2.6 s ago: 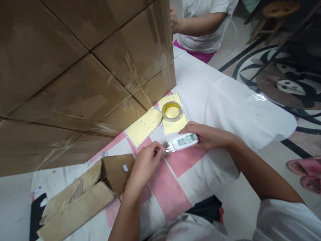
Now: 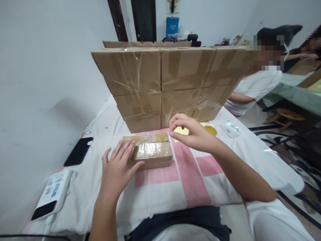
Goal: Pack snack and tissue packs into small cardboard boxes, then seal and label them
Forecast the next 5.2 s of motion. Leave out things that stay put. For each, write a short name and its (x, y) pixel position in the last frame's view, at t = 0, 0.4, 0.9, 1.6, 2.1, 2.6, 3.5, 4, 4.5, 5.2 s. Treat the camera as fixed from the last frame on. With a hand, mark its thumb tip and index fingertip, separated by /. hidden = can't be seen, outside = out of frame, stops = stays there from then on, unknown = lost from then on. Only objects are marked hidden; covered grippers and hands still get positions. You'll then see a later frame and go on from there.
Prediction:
small tape-covered cardboard box: (147, 151) (148, 151) (149, 151) (146, 151) (146, 149) (157, 153) (179, 162) (184, 158) (188, 155) (171, 148)
piece of clear tape: (170, 133) (145, 142) (143, 145) hidden hidden hidden hidden hidden hidden hidden
left hand: (142, 158)/(137, 143) (144, 161)/(140, 146) (144, 160)/(145, 149) (146, 158)/(147, 147) (147, 159)/(151, 147) unknown
right hand: (171, 133)/(173, 137) (145, 141)/(148, 142) (144, 142)/(147, 145) (146, 140)/(148, 133) (202, 140)/(206, 144) (187, 160)/(184, 133) (211, 181)/(213, 149) unknown

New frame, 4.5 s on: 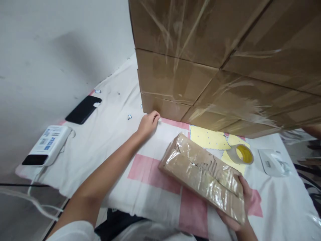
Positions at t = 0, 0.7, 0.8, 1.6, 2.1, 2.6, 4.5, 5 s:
small tape-covered cardboard box: (203, 175) (186, 158) (183, 158) (189, 158) (186, 158) (182, 156) outside (307, 152)
left hand: (159, 117)/(160, 118) (147, 123)/(144, 124) (152, 153)/(143, 148) (205, 225)/(220, 222) (154, 148)/(148, 141) (157, 148)/(149, 142) outside (241, 167)/(242, 156)
right hand: (210, 201)/(238, 174) (197, 193)/(223, 160) (205, 202)/(232, 169) (211, 229)/(215, 240) (211, 180)/(209, 181) (207, 179)/(207, 178) outside (307, 172)/(317, 170)

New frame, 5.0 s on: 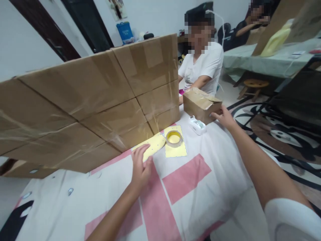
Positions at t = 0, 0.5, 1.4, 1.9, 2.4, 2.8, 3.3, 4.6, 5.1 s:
small tape-covered cardboard box: (202, 104) (187, 104) hidden hidden hidden hidden hidden hidden hidden
small brown cardboard box: hidden (9, 170) (16, 160) (25, 159) (1, 169) outside outside outside outside
colorful printed soft pack: hidden (41, 167) (44, 153) (80, 197) (114, 189) (98, 167) (59, 135) (100, 201) (100, 201)
left hand: (151, 157)/(150, 148) outside/(21, 213) (14, 166)/(7, 170) (27, 163)/(28, 152) (0, 174)/(3, 169) outside outside outside outside
right hand: (211, 114)/(214, 109) (194, 104)/(191, 108) (38, 172)/(42, 166) (86, 196)/(88, 190) (120, 192)/(116, 177) (81, 189)/(89, 173) (30, 188)/(61, 167) (41, 219)/(50, 206) (98, 198)/(104, 203)

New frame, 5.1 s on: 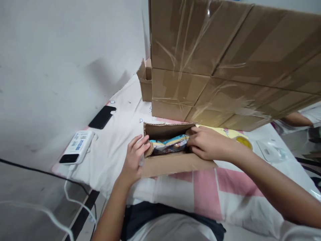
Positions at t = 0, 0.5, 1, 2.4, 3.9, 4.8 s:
white tape dispenser: (272, 151) (272, 151) (272, 151) (272, 151) (234, 165) (232, 162)
small brown cardboard box: (173, 153) (174, 147) (173, 142) (168, 137) (164, 126) (164, 126)
left hand: (158, 178)/(149, 144) (155, 168)/(142, 147) (157, 163)/(150, 143) (170, 153)/(174, 135) (225, 161)/(219, 164) (213, 158)/(208, 161)
right hand: (192, 146)/(193, 152) (205, 136)/(202, 138) (191, 138)/(183, 118) (251, 153)/(253, 147) (230, 168)/(226, 159) (226, 168)/(222, 159)

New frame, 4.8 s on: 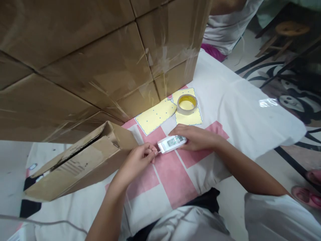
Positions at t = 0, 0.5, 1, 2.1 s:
white tape dispenser: (172, 143) (171, 141) (206, 108) (221, 84)
piece of clear tape: (157, 153) (153, 146) (147, 156) (135, 168)
left hand: (157, 151)/(156, 155) (156, 147)/(155, 145) (150, 155)/(150, 152) (135, 169)/(139, 166)
right hand: (176, 147)/(169, 141) (178, 147)/(169, 139) (207, 119)/(208, 102) (142, 175)/(140, 157)

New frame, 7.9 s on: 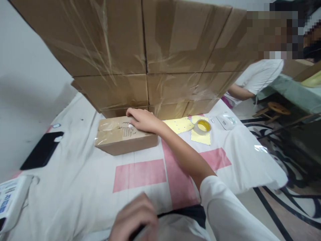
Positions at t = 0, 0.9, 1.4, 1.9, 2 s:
small white label sticker: hidden hidden (217, 116) (159, 128) (158, 129)
right hand: (129, 121)/(128, 119) (221, 124)/(219, 125) (215, 117)/(213, 119) (158, 129)/(159, 130) (157, 131)/(157, 131)

